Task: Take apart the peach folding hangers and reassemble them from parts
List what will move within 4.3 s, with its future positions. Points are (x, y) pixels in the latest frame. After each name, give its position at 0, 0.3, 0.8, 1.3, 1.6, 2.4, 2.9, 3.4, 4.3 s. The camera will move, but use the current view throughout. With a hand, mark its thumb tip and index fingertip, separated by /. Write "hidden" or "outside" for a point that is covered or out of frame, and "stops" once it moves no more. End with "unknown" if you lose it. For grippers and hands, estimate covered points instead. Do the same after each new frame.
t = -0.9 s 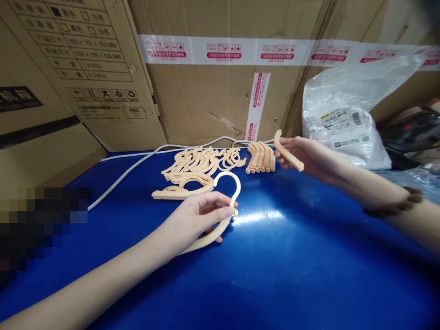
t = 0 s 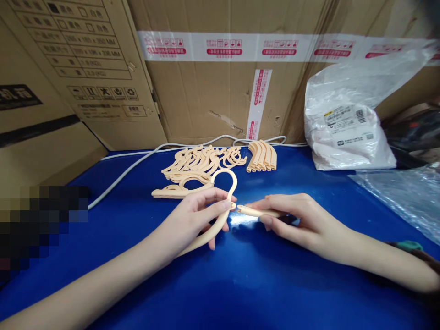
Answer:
peach curved hanger arm: (263, 214) (259, 215) (255, 217) (251, 219) (250, 220) (251, 220) (250, 222) (252, 224) (253, 226)
left hand: (236, 201)/(235, 205) (235, 200)/(235, 201) (237, 206)/(240, 203) (239, 210)/(237, 210) (238, 208)/(235, 209) (238, 208)/(240, 208) (239, 212)/(236, 214) (240, 211)/(235, 214) (242, 214)/(238, 215)
right hand: (263, 221)/(243, 215) (259, 224)/(240, 210) (259, 221)/(247, 214) (260, 223)/(246, 216) (260, 227)/(242, 217) (262, 222)/(247, 218) (261, 228)/(243, 218) (262, 232)/(243, 222) (262, 233)/(243, 221)

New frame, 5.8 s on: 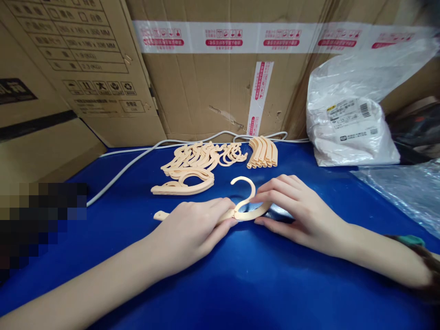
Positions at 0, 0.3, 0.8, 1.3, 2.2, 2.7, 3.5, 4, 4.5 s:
peach hanger body with hook and one arm: (225, 215) (223, 214) (229, 219) (237, 223) (255, 229) (261, 222) (266, 218) stops
peach curved hanger arm: (258, 212) (259, 219) (264, 198) (258, 191) (253, 190) (253, 188) stops
left hand: (235, 220)/(234, 222) (235, 216)/(230, 221) (237, 225)/(234, 229) (236, 231)/(235, 233) (236, 236)/(250, 213) (237, 227)/(242, 212) (233, 219)/(233, 220) (223, 190)/(220, 189) (224, 162)/(208, 164)
right hand: (261, 218)/(252, 206) (265, 240)/(249, 232) (261, 234)/(249, 226) (261, 232)/(245, 219) (259, 207)/(258, 207) (269, 201)/(261, 203) (274, 196)/(262, 196) (272, 196)/(264, 197) (274, 194)/(267, 197)

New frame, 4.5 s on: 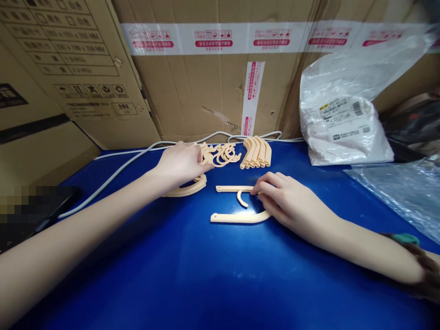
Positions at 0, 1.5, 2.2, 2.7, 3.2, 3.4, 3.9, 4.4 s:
peach hanger body with hook and one arm: (257, 218) (258, 218) (255, 218) (252, 219) (249, 218) (253, 218) (247, 217) (250, 221)
peach curved hanger arm: (245, 189) (247, 189) (245, 188) (246, 188) (246, 189) (247, 188) (245, 183) (256, 186)
peach hooked hanger end piece: hidden (210, 183) (215, 209) (227, 213) (218, 218) (212, 220) (203, 213) (193, 218)
left hand: (214, 164)/(198, 165) (207, 191)/(197, 192) (207, 217)/(201, 221) (209, 214)/(207, 219) (202, 209)/(205, 222) (198, 203)/(202, 214) (221, 233)/(199, 211) (206, 215)/(182, 228)
right hand: (262, 196)/(256, 199) (262, 196)/(256, 199) (255, 207)/(248, 207) (254, 214)/(241, 207) (250, 222)/(240, 215) (248, 227)/(239, 214) (247, 221)/(245, 223) (251, 228)/(247, 229)

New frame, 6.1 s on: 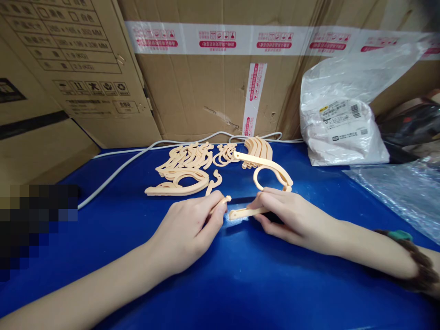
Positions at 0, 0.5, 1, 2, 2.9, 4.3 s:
peach hanger body with hook and one arm: (258, 211) (260, 217) (258, 217) (254, 220) stops
peach curved hanger arm: (265, 162) (267, 177) (265, 179) stops
peach hooked hanger end piece: (221, 203) (222, 204) (225, 208) (227, 220) (231, 223) (229, 223)
left hand: (225, 205)/(222, 220) (227, 205)/(223, 221) (229, 211)/(223, 225) (236, 231)/(220, 228) (235, 225)/(218, 229) (235, 224)/(218, 229)
right hand: (259, 217)/(255, 220) (263, 223)/(261, 227) (254, 223)/(240, 216) (253, 224)/(241, 213) (253, 230)/(241, 219) (254, 227)/(245, 220)

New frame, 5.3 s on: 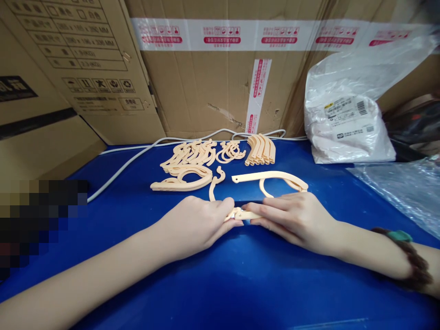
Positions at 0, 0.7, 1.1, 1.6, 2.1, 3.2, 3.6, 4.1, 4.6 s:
peach curved hanger arm: (269, 175) (263, 184) (265, 179) (269, 176) (268, 177) (270, 173) (269, 175) (264, 180) (266, 179)
right hand: (257, 220)/(244, 209) (257, 226)/(241, 219) (258, 225)/(245, 216) (258, 224)/(246, 214) (258, 223)/(246, 214) (257, 220)/(246, 211) (257, 222)/(245, 212) (257, 225)/(242, 216) (258, 225)/(243, 215)

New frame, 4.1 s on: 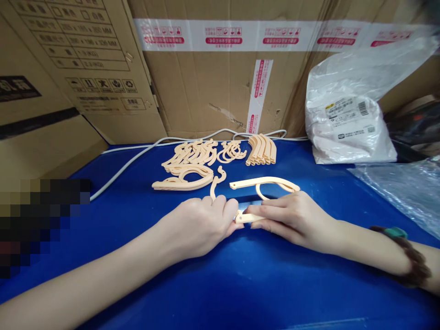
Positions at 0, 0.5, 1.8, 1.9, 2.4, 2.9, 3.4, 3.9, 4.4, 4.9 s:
left hand: (241, 219)/(222, 220) (241, 220)/(224, 221) (240, 221)/(224, 224) (241, 222)/(224, 224) (243, 224)/(226, 224) (239, 221)/(225, 226) (237, 221)/(226, 228) (237, 222)/(224, 230) (238, 223)/(224, 230) (233, 214)/(222, 222)
right hand: (258, 224)/(243, 215) (259, 224)/(244, 214) (258, 226)/(241, 218) (258, 226)/(241, 218) (259, 226)/(241, 218) (257, 224)/(245, 216) (257, 226)/(249, 220) (257, 224)/(247, 218) (257, 225)/(245, 218) (258, 217)/(247, 205)

